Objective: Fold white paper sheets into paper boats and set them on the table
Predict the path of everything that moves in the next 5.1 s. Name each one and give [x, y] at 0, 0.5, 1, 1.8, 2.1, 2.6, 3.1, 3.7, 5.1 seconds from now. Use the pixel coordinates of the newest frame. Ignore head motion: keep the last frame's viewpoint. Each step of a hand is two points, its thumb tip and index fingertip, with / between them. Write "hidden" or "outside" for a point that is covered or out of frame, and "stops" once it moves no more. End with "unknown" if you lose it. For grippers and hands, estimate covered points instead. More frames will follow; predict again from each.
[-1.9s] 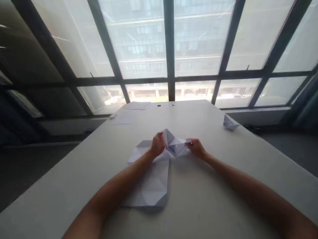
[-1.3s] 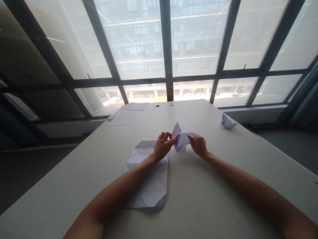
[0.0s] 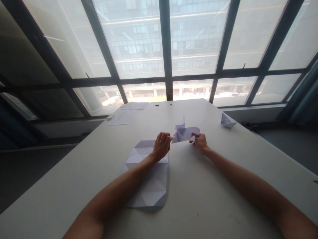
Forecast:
white paper boat / creased sheet: [184, 133] [190, 131] [178, 143] [181, 143] [181, 144] [181, 148] [180, 139] [179, 131] [145, 165]
left hand: [170, 139]/[172, 141] [167, 134]/[166, 128] unknown
right hand: [191, 132]/[191, 137] [194, 131]/[195, 136] [190, 136]/[193, 142] [194, 131]/[192, 136] [192, 132]/[190, 131] [187, 139]/[185, 140] [193, 132]/[194, 136] [187, 143]/[187, 139] [160, 142]/[158, 137]

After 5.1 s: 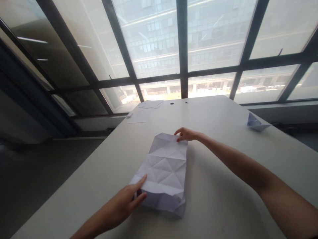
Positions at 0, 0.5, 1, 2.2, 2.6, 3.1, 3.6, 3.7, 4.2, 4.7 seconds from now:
white paper boat / creased sheet: [164, 166] [163, 172] [168, 176] [178, 146] [182, 144] stops
white paper boat / creased sheet: [257, 123] [257, 123] [257, 123] [257, 123] [257, 123] [256, 121] [217, 129] [207, 131] [199, 138] [199, 137]
left hand: [145, 194]/[146, 177] [169, 178]/[174, 160] [172, 179]/[175, 161] [184, 130]/[183, 127] [188, 136]/[186, 129] [187, 135]/[186, 129] [188, 133]/[190, 128] [190, 132]/[192, 128] [194, 133]/[196, 131] [193, 133]/[196, 132]
right hand: [178, 142]/[175, 137] [176, 146]/[170, 135] [163, 151]/[163, 143] [178, 142]/[177, 133] [207, 129]/[205, 125] [264, 123]/[263, 121] [222, 130]/[220, 126] [211, 133]/[211, 130] [207, 137]/[205, 135] [205, 138]/[202, 135]

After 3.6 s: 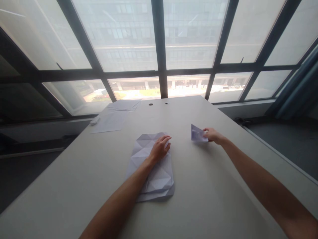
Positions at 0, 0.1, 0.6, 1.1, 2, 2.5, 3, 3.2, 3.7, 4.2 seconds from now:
white paper boat / creased sheet: [198, 135] [189, 138] [182, 148] [181, 148] [179, 154] [181, 153] [173, 145] [172, 143] [173, 141] [177, 153]
left hand: [169, 143]/[172, 138] [172, 143]/[173, 137] [176, 145]/[178, 142] [175, 146]/[178, 143] [177, 149]/[180, 143] [176, 147]/[180, 143] [168, 142]/[168, 134] [165, 140]/[167, 134] [162, 139]/[166, 138] [173, 143]/[175, 148]
right hand: [202, 137]/[201, 133] [193, 141]/[193, 137] [189, 147]/[188, 145] [188, 149]/[185, 146] [179, 145]/[179, 146] [187, 138]/[185, 141] [179, 154]/[181, 157] [181, 147]/[181, 150] [187, 146]/[189, 148] [181, 147]/[179, 140]

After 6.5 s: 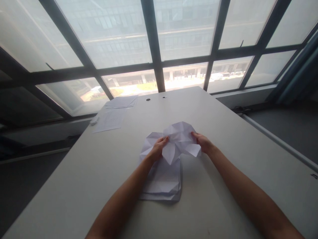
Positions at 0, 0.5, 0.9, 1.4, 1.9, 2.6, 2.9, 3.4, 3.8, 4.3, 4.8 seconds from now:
white paper boat / creased sheet: [180, 141] [182, 136] [183, 134] [193, 136] [205, 164] [206, 159] [205, 158] [200, 147] [211, 135] [211, 132] [206, 152]
left hand: [169, 137]/[172, 139] [166, 134]/[169, 135] [165, 135]/[166, 140] [166, 134]/[166, 129] [174, 140]/[175, 136] [174, 140]/[174, 138] [170, 137]/[172, 141] [164, 135]/[167, 138] [170, 137]/[173, 134] [177, 143]/[172, 132] [169, 138]/[167, 142]
right hand: [191, 132]/[189, 134] [196, 130]/[194, 129] [193, 132]/[194, 135] [209, 125]/[208, 127] [217, 143]/[214, 144] [219, 138]/[221, 139] [220, 138]/[220, 137] [215, 145]/[216, 147] [223, 139]/[224, 142] [227, 137]/[228, 139] [219, 138]/[218, 140]

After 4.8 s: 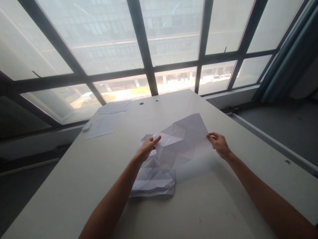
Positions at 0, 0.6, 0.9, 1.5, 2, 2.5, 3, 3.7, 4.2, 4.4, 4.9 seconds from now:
white paper boat / creased sheet: [179, 141] [151, 169] [149, 169] [149, 174] [143, 172] [143, 172] [143, 172] [143, 172] [143, 172] [143, 172] [133, 172]
left hand: [160, 138]/[159, 143] [131, 175]/[126, 162] [136, 186]/[138, 178] [157, 151]/[159, 144] [159, 154]/[159, 145] [149, 147]/[148, 140] [150, 147]/[148, 140] [145, 154]/[145, 145] stops
right hand: [206, 135]/[206, 137] [170, 134]/[171, 135] [165, 131]/[164, 132] [154, 163]/[155, 149] [165, 141]/[165, 132] [154, 154]/[156, 143] unknown

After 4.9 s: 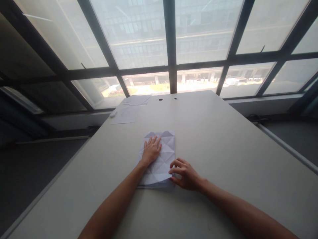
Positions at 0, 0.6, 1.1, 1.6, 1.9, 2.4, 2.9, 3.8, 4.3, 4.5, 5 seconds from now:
white paper boat / creased sheet: hidden hidden hidden [144, 152] [144, 152] [153, 168] [159, 160] stops
white paper boat / creased sheet: [158, 159] [159, 160] [158, 161] [177, 154] [206, 158] [214, 158] [214, 158] [214, 158] [214, 158] [214, 158] [210, 157]
stack of creased white paper: hidden hidden hidden hidden [158, 187] [150, 198] [172, 198] stops
right hand: [170, 180]/[170, 176] [173, 172]/[171, 175] [174, 161]/[170, 158] [200, 146]/[194, 147] [227, 150]/[219, 152] [221, 142]/[216, 139] [202, 148]/[199, 142] [196, 158]/[193, 144] [200, 159]/[196, 145] [200, 158]/[196, 146] [201, 157]/[196, 150]

